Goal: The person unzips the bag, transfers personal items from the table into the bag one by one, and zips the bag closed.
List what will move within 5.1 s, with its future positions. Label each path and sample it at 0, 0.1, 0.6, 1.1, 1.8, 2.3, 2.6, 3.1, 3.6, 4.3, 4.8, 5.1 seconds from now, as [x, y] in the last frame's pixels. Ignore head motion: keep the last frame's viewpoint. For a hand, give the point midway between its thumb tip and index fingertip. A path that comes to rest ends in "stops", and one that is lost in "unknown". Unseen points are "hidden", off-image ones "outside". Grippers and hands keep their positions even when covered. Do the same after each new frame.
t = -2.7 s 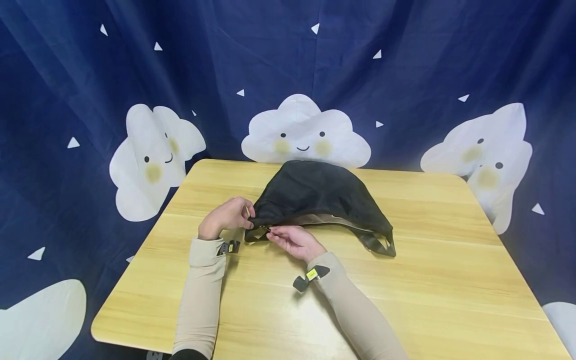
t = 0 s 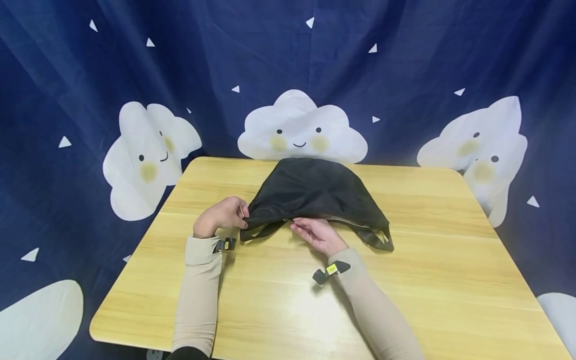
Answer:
right hand: [294, 222] [294, 222] [296, 222] [298, 224] [306, 223] [310, 222] [313, 222] [318, 223] [320, 223] [327, 224] [332, 223] [333, 223]

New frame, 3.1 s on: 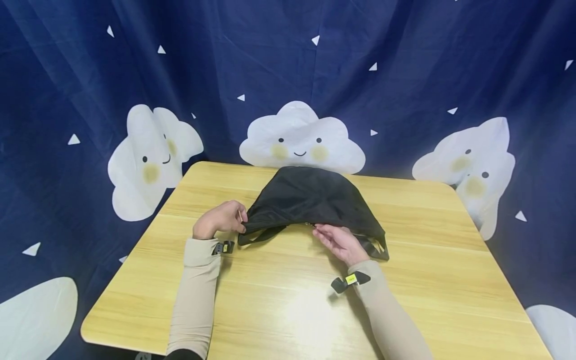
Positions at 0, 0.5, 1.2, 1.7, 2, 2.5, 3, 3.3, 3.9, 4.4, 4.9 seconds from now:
right hand: [317, 228] [319, 229] [326, 230] [331, 230] [332, 229] [334, 230] [338, 230] [340, 229] [347, 231] [345, 236] [346, 237]

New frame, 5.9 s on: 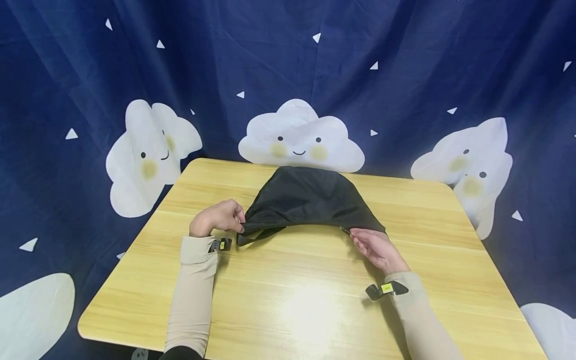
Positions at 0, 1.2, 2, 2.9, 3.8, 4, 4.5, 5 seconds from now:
right hand: [352, 234] [356, 235] [359, 237] [364, 241] [365, 241] [365, 242] [370, 242] [373, 243]

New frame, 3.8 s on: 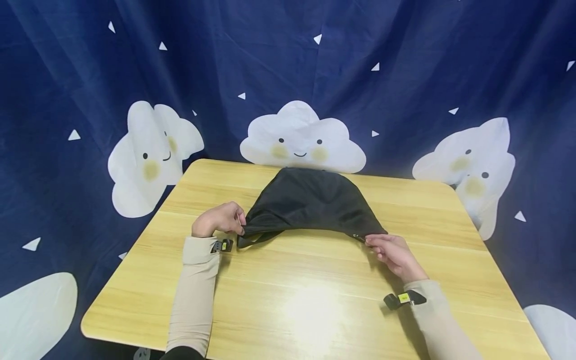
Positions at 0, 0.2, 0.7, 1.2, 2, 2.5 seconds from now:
right hand: [366, 242] [366, 242] [371, 243] [375, 243] [379, 245] unknown

